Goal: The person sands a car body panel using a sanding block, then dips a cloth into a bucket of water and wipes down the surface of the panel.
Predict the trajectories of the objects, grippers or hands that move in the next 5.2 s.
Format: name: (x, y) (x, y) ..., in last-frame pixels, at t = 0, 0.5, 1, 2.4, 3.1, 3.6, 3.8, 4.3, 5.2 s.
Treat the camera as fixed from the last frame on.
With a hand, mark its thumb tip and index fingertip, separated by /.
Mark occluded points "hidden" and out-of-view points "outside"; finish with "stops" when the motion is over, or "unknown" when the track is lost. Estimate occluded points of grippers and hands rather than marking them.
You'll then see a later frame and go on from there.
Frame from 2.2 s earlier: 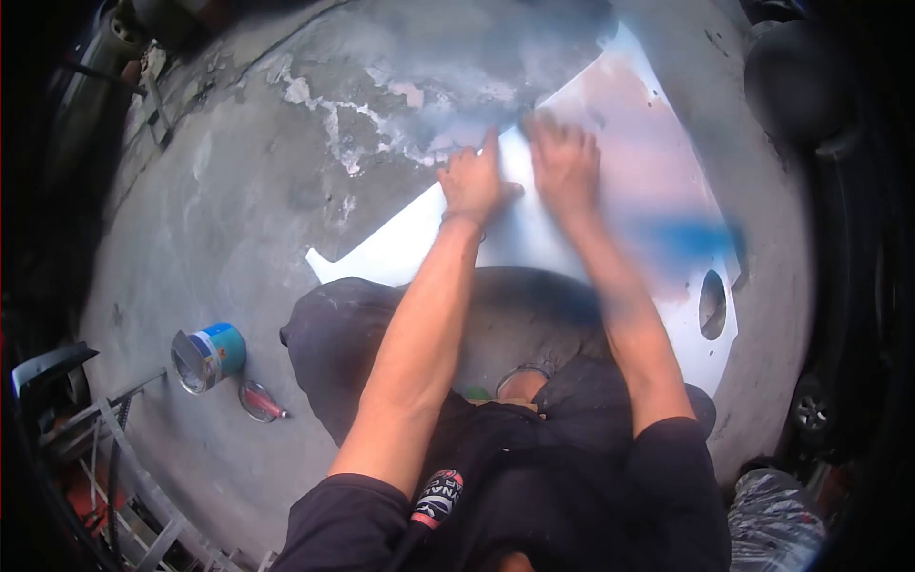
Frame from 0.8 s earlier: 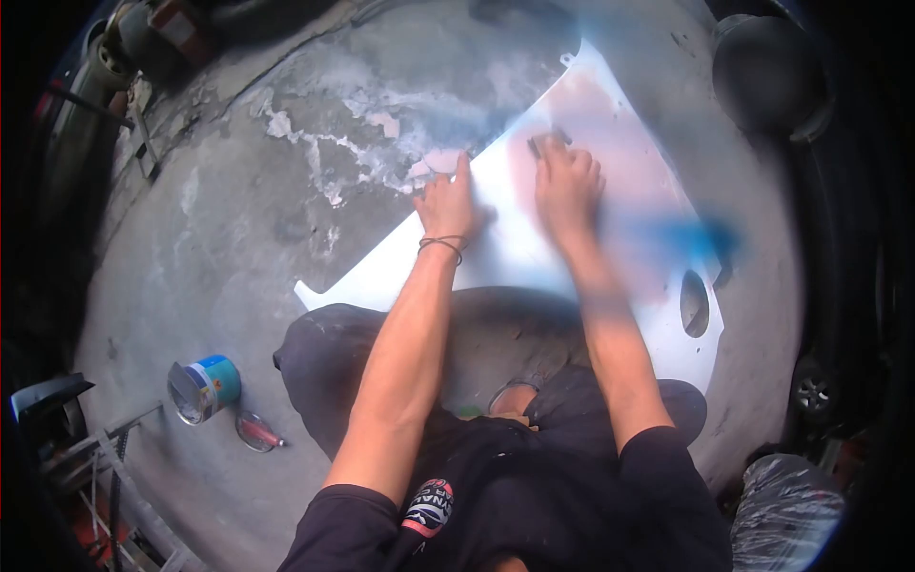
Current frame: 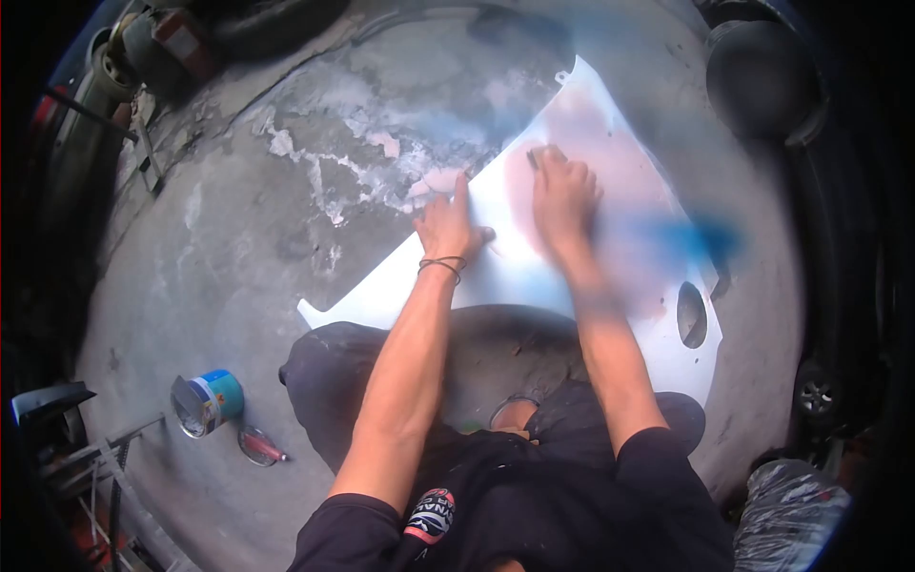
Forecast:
sanding block wrapped in sandpaper: (545, 160) (536, 157) (507, 176) (527, 225) (633, 252) (625, 261) (581, 239) (573, 233) (565, 244)
left hand: (487, 232)/(460, 178) (489, 232)/(460, 178) (490, 234)/(461, 177) (476, 230)/(461, 174) (500, 240)/(454, 169) (502, 243)/(460, 166) (503, 244)/(462, 168) (505, 244)/(462, 167) (497, 247)/(463, 167)
right hand: (546, 168)/(550, 149) (542, 164)/(542, 142) (518, 182)/(516, 156) (542, 243)/(529, 222) (628, 269)/(636, 249) (610, 276)/(629, 256) (581, 259)/(589, 242) (577, 247)/(581, 230) (574, 259)/(585, 236)

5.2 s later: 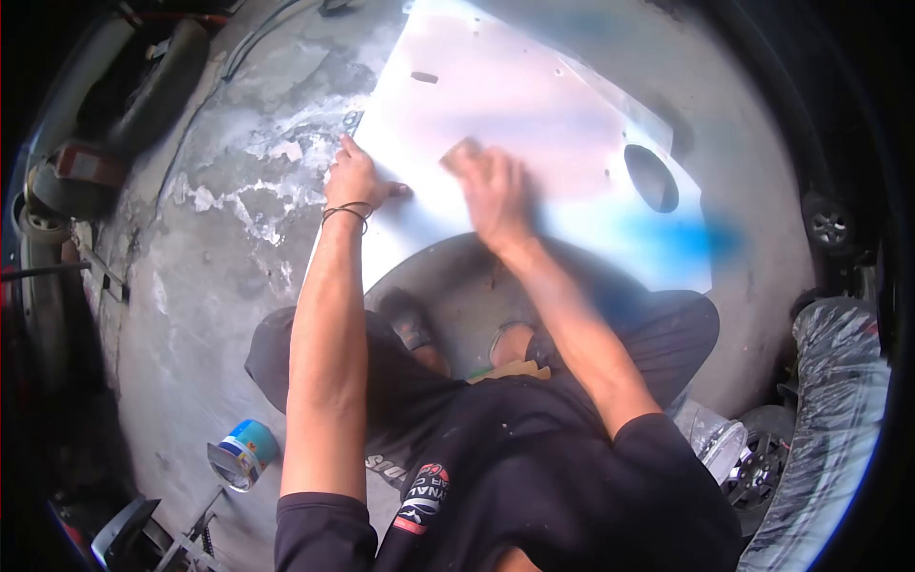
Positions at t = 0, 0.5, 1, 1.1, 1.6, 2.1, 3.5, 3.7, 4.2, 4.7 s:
sanding block wrapped in sandpaper: (463, 159) (521, 185) (584, 179) (610, 152) (492, 173) (462, 186) (540, 144) (579, 146) (586, 140) (625, 134)
right hand: (479, 169)/(482, 141) (545, 193)/(545, 164) (589, 197)/(590, 169) (607, 179)/(605, 155) (530, 184)/(503, 173) (492, 197)/(463, 184) (531, 157)/(539, 150) (560, 156)/(570, 143) (572, 152)/(579, 140) (607, 145)/(614, 127)

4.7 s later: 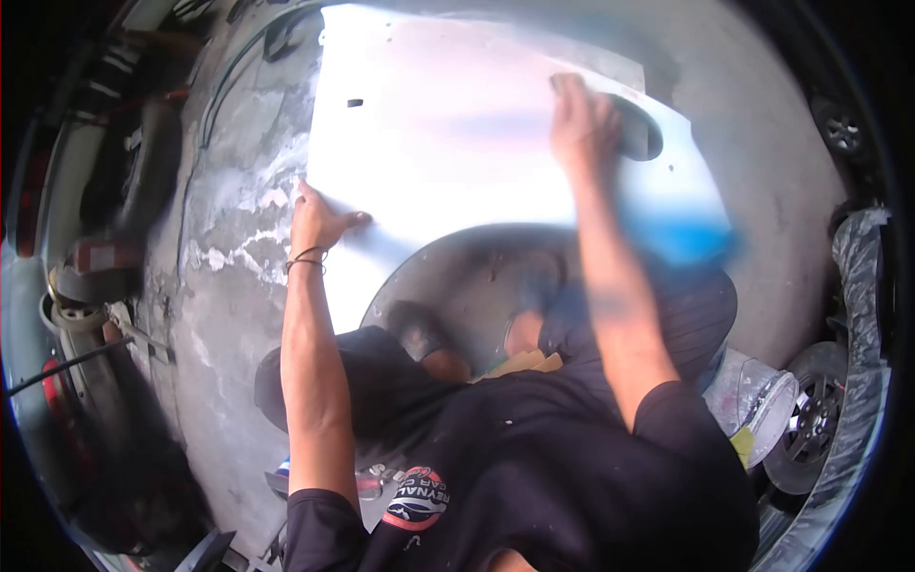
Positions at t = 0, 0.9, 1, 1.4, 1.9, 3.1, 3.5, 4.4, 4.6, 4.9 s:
sanding block wrapped in sandpaper: (568, 89) (562, 101) (558, 114) (558, 105) (531, 82) (427, 101) (364, 148) (348, 172) (332, 134) (316, 143)
right hand: (552, 108)/(553, 85) (558, 114)/(567, 91) (557, 122)/(564, 97) (554, 117)/(552, 91) (545, 96)/(525, 79) (446, 99)/(418, 89) (387, 137)/(364, 128) (364, 170)/(343, 151) (346, 149)/(329, 133) (327, 152)/(307, 136)

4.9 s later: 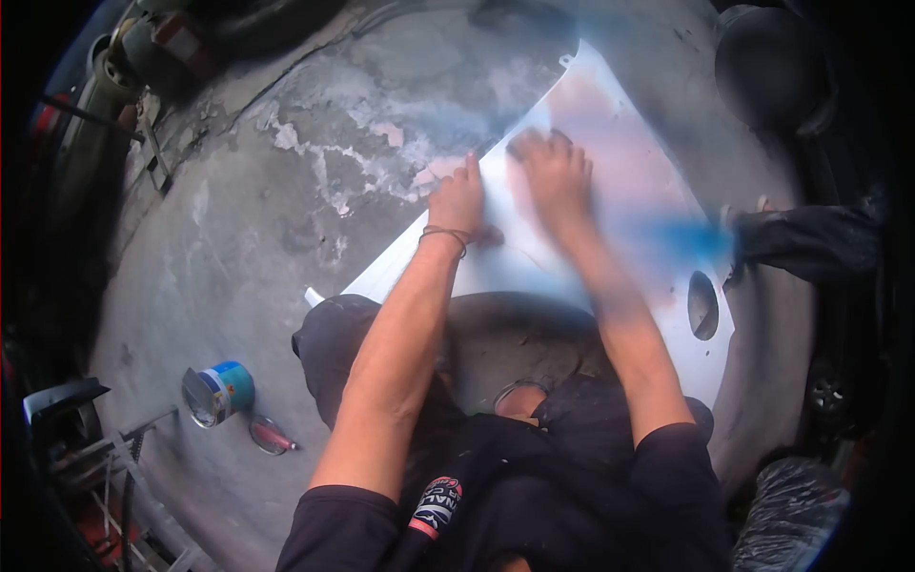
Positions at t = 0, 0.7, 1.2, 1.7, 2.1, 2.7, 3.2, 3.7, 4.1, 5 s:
sanding block wrapped in sandpaper: (526, 147) (542, 135) (558, 129) (669, 223) (767, 337) (578, 230) (603, 260) (604, 234) (624, 257) (671, 274)
left hand: (495, 236)/(467, 155) (486, 220)/(467, 156) (492, 238)/(465, 157) (662, 206)/(654, 182) (788, 326)/(787, 299) (587, 233)/(587, 209) (606, 268)/(614, 240) (609, 247)/(617, 225) (618, 266)/(638, 247) (665, 287)/(690, 278)
right hand: (528, 162)/(525, 135) (541, 152)/(539, 126) (549, 151)/(550, 125) (696, 223)/(664, 202) (764, 395)/(753, 375) (614, 463)/(610, 457) (726, 347)/(716, 348) (673, 259)/(676, 235) (674, 305)/(674, 309) (736, 283)/(733, 281)

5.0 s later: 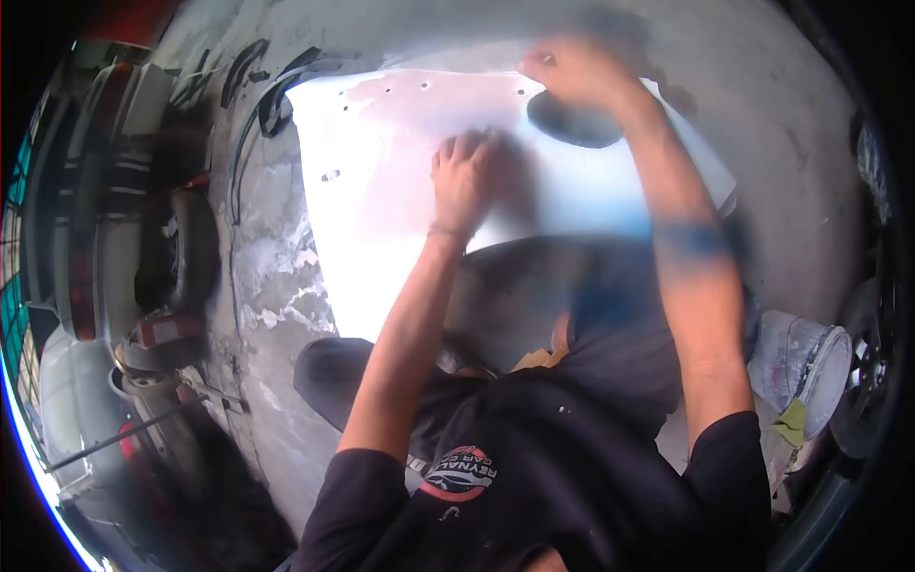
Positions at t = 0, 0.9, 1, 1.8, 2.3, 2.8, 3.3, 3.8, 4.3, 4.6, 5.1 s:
sanding block wrapped in sandpaper: (479, 149) (499, 109) (502, 90) (504, 102) (508, 139) (520, 159) (516, 166) (527, 150) (336, 233) (423, 187) (429, 187)
left hand: (493, 161)/(498, 127) (514, 120)/(527, 109) (516, 106)/(529, 98) (513, 115)/(527, 96) (512, 162)/(523, 127) (518, 182)/(533, 147) (520, 188)/(533, 149) (532, 180)/(541, 141) (355, 224)/(338, 222) (436, 194)/(418, 169) (447, 193)/(425, 172)
right hand: (527, 73)/(536, 70) (572, 14)/(576, 25) (571, 14)/(575, 27) (579, 18)/(583, 31) (579, 23)/(589, 42) (558, 28)/(561, 41) (547, 30)/(547, 38) (535, 37)/(535, 39) (538, 44)/(541, 37) (480, 53)/(483, 42) (479, 64)/(485, 54)

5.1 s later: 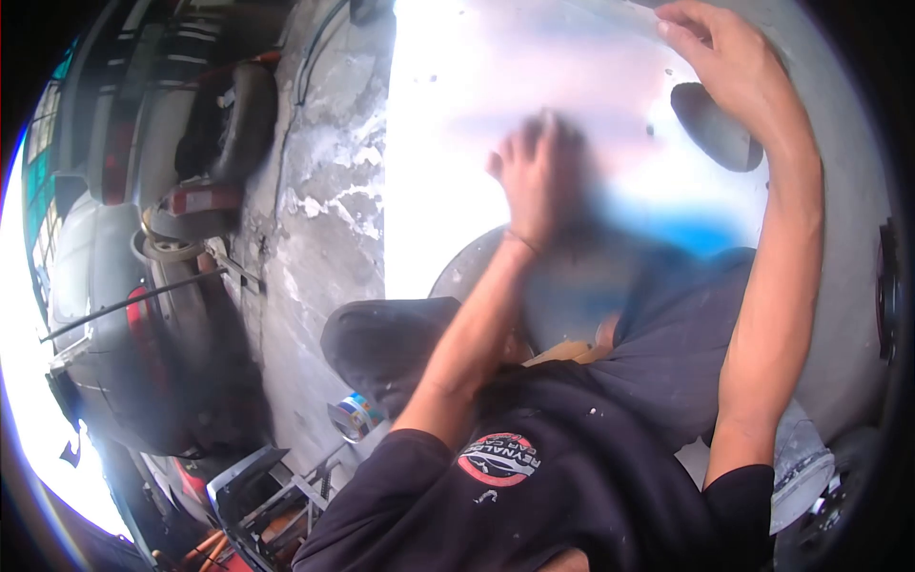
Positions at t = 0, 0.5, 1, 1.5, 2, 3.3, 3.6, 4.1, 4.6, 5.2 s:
sanding block wrapped in sandpaper: (543, 132) (527, 126) (411, 109) (391, 91) (394, 91) (517, 105) (491, 115) (460, 132) (470, 148) (422, 124)
left hand: (561, 146)/(546, 114) (538, 141)/(530, 106) (427, 111)/(409, 99) (406, 94)/(392, 85) (411, 89)/(399, 80) (525, 121)/(516, 92) (500, 126)/(485, 102) (470, 126)/(452, 107) (480, 150)/(461, 127) (442, 127)/(424, 112)
right hand: (679, 34)/(681, 25) (693, 68)/(696, 51) (685, 46)/(686, 30) (645, 47)/(646, 34) (625, 45)/(625, 29) (658, 54)/(660, 36) (678, 59)/(680, 40) (669, 59)/(675, 44) (650, 55)/(656, 41) (641, 56)/(649, 42)

